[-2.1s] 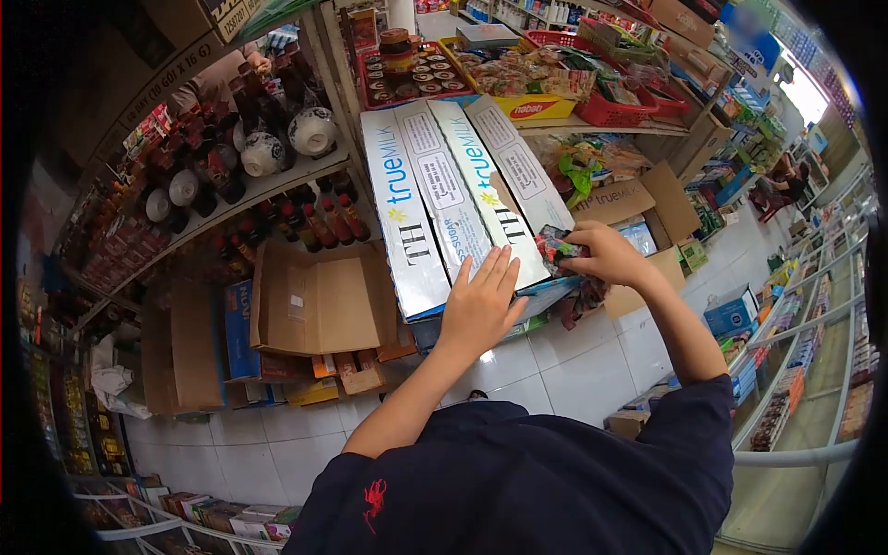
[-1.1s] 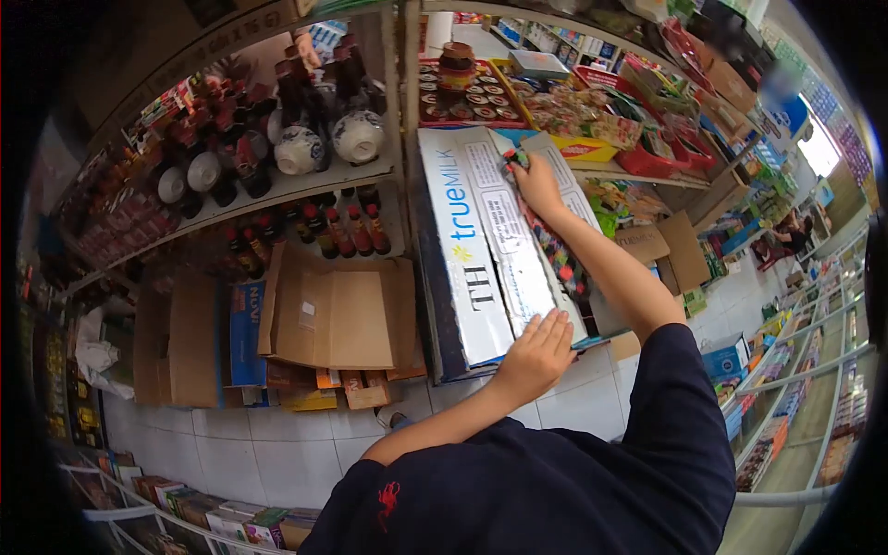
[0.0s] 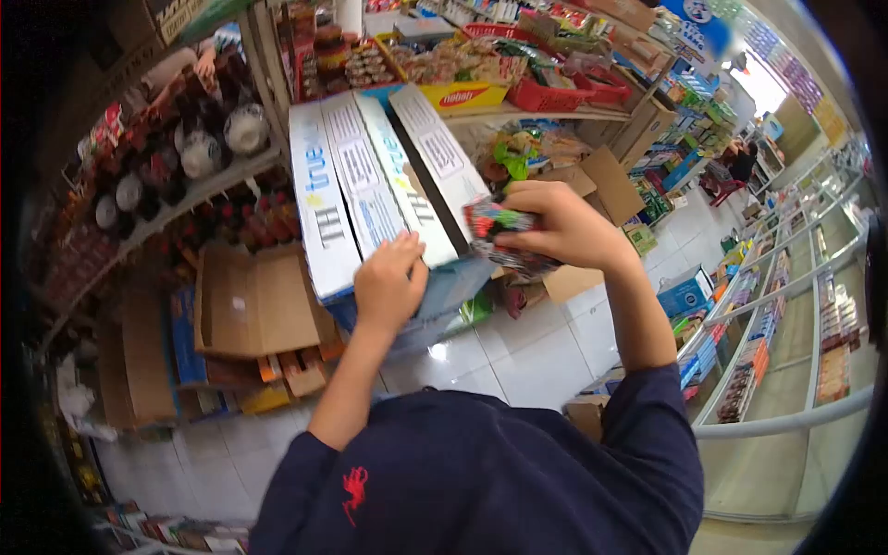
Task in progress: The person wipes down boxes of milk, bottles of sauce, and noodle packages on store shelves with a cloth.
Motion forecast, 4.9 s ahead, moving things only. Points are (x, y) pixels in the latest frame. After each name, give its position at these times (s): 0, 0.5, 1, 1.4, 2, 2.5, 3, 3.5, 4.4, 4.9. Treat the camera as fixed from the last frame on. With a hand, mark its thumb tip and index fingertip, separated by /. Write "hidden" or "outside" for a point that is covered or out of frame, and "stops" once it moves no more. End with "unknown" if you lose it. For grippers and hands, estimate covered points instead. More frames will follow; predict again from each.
multicolored patterned cloth: (499, 233) (453, 301) (462, 279) (464, 287) (423, 353) (267, 446) (191, 531) (131, 492) (80, 430) (71, 387)
left hand: (416, 258)/(421, 246) (414, 253)/(419, 245) (416, 252)/(422, 245) (416, 250)/(422, 245) (417, 266)/(422, 250) (271, 459)/(260, 442) (199, 540)/(197, 540) (129, 504)/(130, 504) unknown
right hand: (503, 244)/(504, 218) (451, 316)/(451, 301) (463, 291)/(459, 275) (464, 299)/(462, 287) (437, 351)/(427, 344) (276, 427)/(267, 423) (182, 509)/(174, 512) (120, 470)/(119, 471) (79, 421)/(76, 419) (72, 384)/(69, 379)

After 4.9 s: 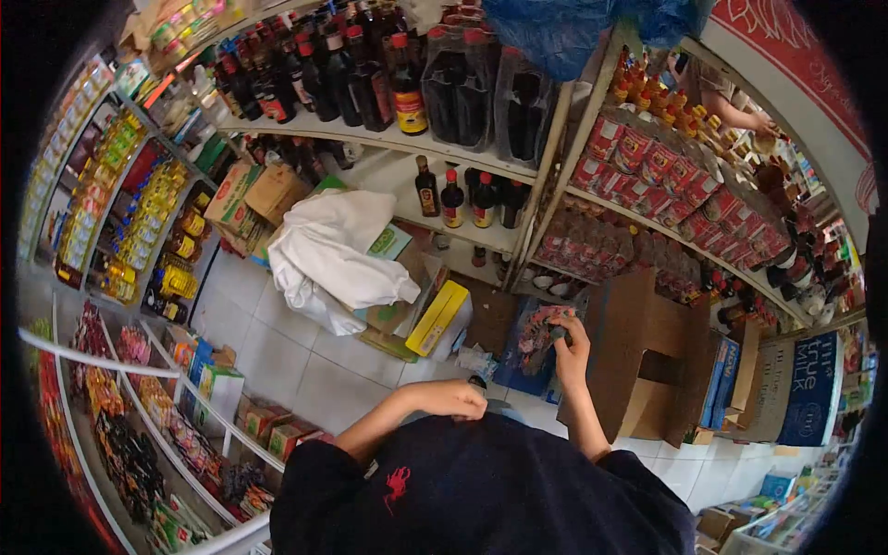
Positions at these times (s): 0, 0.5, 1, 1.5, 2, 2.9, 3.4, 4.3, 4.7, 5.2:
multicolored patterned cloth: (538, 334) (534, 347) (503, 366) (521, 343) (513, 362) (556, 472) (555, 458) (551, 418) (525, 411) (523, 484)
dark sauce bottle with red cap and yellow-red label: (452, 201) (452, 201) (453, 206) (450, 218) (470, 312) (565, 426) (580, 430) (532, 380) (512, 391) (506, 426)
left hand: (478, 419)/(468, 421) (446, 203)/(443, 204) (462, 185)/(457, 180) (457, 202)/(453, 201) (478, 323)/(480, 306) (550, 377)/(542, 372) (544, 519)/(540, 511) (561, 386)/(550, 381) (527, 398)/(521, 387) (493, 445)/(486, 429)
right hand: (560, 337)/(554, 321) (557, 370)/(557, 361) (517, 382)/(516, 380) (528, 378)/(533, 367) (501, 407)/(520, 367) (615, 419)/(588, 396) (617, 379)/(598, 360) (555, 407)/(600, 412) (479, 429)/(553, 390) (538, 428)/(513, 376)

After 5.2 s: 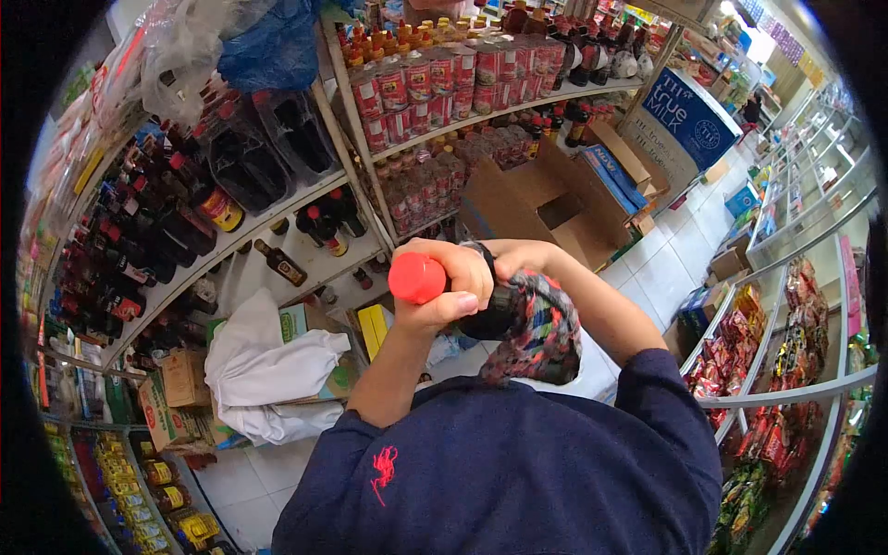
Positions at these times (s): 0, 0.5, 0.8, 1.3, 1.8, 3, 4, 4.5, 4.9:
multicolored patterned cloth: (538, 330) (541, 323) (491, 305) (476, 314) (453, 352) (511, 306) (557, 226) (580, 273) (513, 192)
dark sauce bottle with red cap and yellow-red label: (475, 302) (437, 284) (408, 272) (434, 263) (461, 276) (470, 328) (486, 327) (515, 295) (489, 282)
left hand: (469, 299)/(456, 301) (347, 262)/(347, 265) (376, 304)/(364, 297) (501, 280)/(484, 273) (521, 282)/(483, 268) (440, 364)/(481, 308) (477, 376)/(462, 303) (515, 348)/(489, 276) (495, 334)/(463, 271)
right hand: (493, 277)/(447, 280) (495, 237)/(463, 278) (481, 224)/(442, 240) (490, 248)/(459, 247) (453, 302)/(453, 268) (544, 299)/(520, 259) (588, 240)/(517, 227) (565, 215)/(572, 214) (557, 184)/(552, 161)

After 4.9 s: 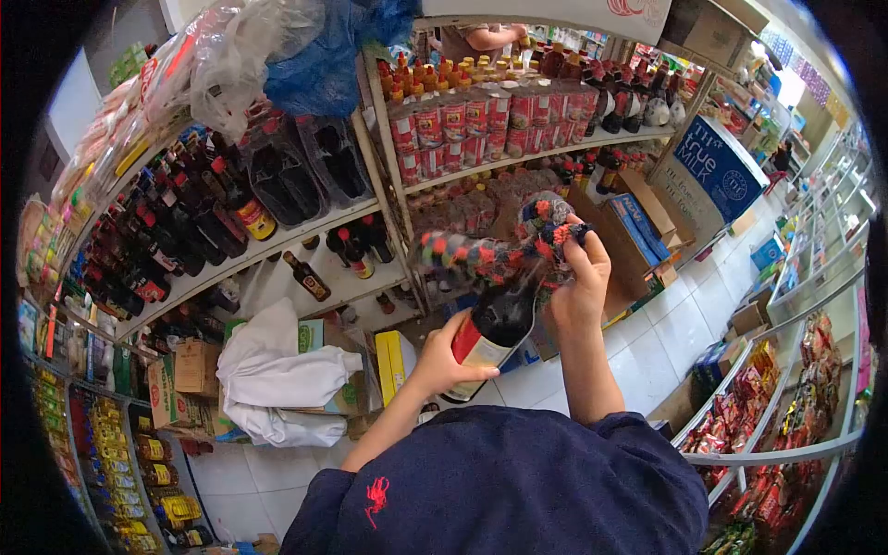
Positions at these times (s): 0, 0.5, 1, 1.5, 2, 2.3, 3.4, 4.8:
multicolored patterned cloth: (524, 243) (507, 271) (447, 306) (448, 284) (481, 329) (471, 336) (496, 313) (436, 372)
dark sauce bottle with red cap and yellow-red label: (497, 325) (471, 304) (490, 330) (480, 314) (418, 283) (429, 309) (413, 325) (411, 350)
left hand: (495, 373)/(474, 311) (469, 351)/(460, 298) (480, 381)/(468, 317) (481, 376)/(468, 306) (449, 320)/(410, 286) (464, 341)/(424, 300) (291, 283)/(319, 311) (379, 346)/(378, 338)
right hand: (566, 238)/(564, 215) (496, 276)/(487, 245) (492, 307)/(468, 237) (490, 305)/(471, 224) (505, 302)/(454, 297) (484, 307)/(441, 310) (479, 345)/(480, 302) (440, 321)/(426, 325)

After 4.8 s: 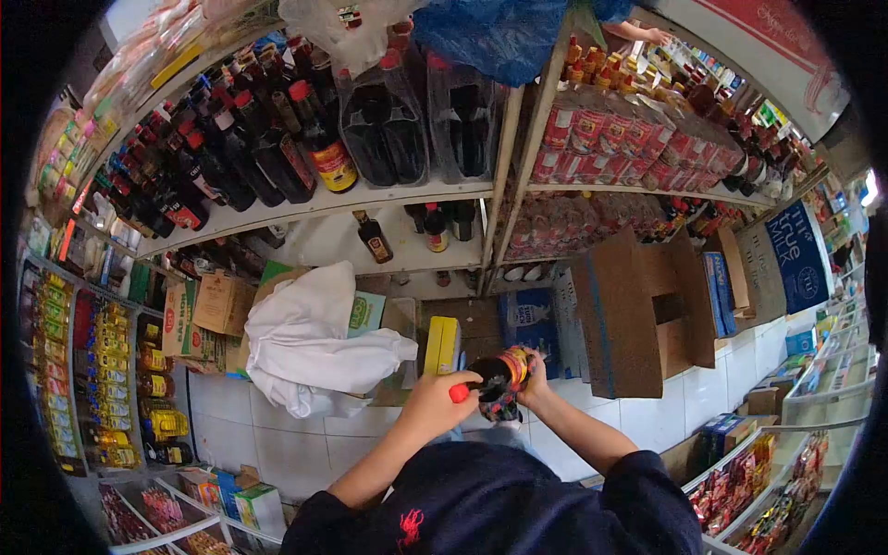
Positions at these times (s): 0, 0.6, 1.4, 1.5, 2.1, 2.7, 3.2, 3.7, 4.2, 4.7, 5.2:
multicolored patterned cloth: (505, 400) (483, 348) (509, 389) (513, 386) (512, 386) (508, 379) (517, 377) (546, 344) (555, 398) (693, 384) (735, 362)
dark sauce bottle with red cap and yellow-red label: (493, 377) (442, 299) (400, 245) (401, 243) (409, 238) stops
dark sauce bottle with red cap and yellow-red label: (436, 228) (436, 228) (436, 228) (436, 228) (436, 228) (438, 230) (448, 237) (466, 291) (512, 400) (633, 426) (681, 413)
left hand: (481, 394)/(479, 381) (433, 283)/(435, 285) (395, 227)/(394, 231) (396, 222)/(395, 227) (414, 217)/(405, 208) (446, 215)/(427, 206) (459, 234)/(450, 231) (470, 297)/(464, 289) (516, 415)/(517, 402) (657, 434)/(654, 418) (730, 389)/(723, 367)
right hand: (526, 347)/(509, 346) (498, 333)/(494, 330) (524, 384)/(522, 381) (523, 381)/(523, 378) (522, 381)/(522, 380) (507, 390)/(510, 388) (522, 388)/(526, 386) (548, 360)/(561, 353) (537, 405)/(544, 382) (588, 461)/(622, 416) (655, 445)/(681, 402)

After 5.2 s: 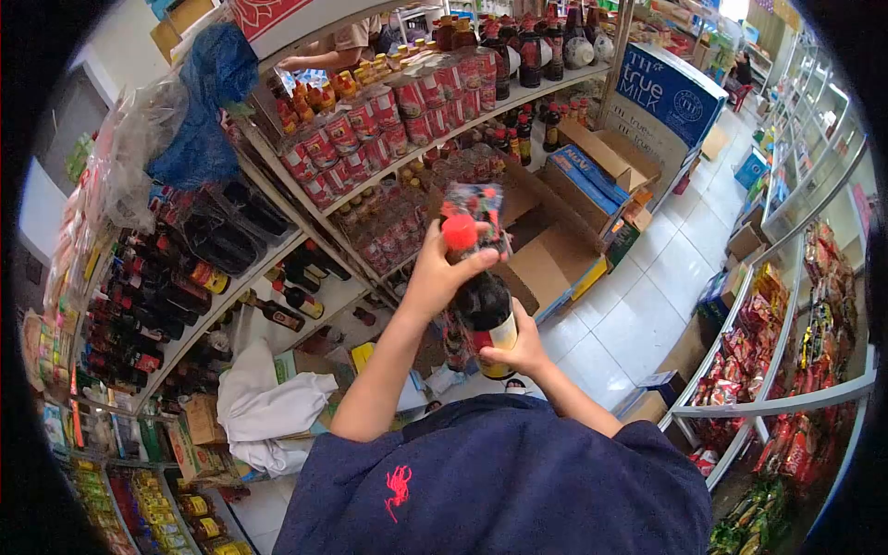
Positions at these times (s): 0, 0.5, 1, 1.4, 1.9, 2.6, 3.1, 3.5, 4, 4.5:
multicolored patterned cloth: (475, 222) (434, 260) (494, 258) (481, 292) (442, 220) (500, 293) (497, 268) (481, 270) (490, 265) (460, 252)
dark sauce bottle with red cap and yellow-red label: (484, 305) (493, 314) (489, 318) (489, 330) (492, 309) (513, 333) (513, 321) (501, 310) (511, 315) (501, 293)
left hand: (482, 249)/(476, 236) (430, 241)/(440, 215) (460, 267)/(471, 232) (451, 266)/(482, 260) (465, 221)/(456, 201) (499, 226)/(511, 209) (510, 235)/(507, 219) (488, 237)/(481, 230) (509, 249)/(506, 227) (416, 185)/(453, 190)
right hand: (479, 350)/(493, 295) (494, 351)/(504, 305) (498, 355)/(497, 305) (515, 364)/(479, 323) (500, 344)/(493, 302) (538, 348)/(491, 326) (537, 329)/(488, 321) (501, 333)/(492, 291) (523, 328)/(489, 300) (516, 332)/(499, 287)

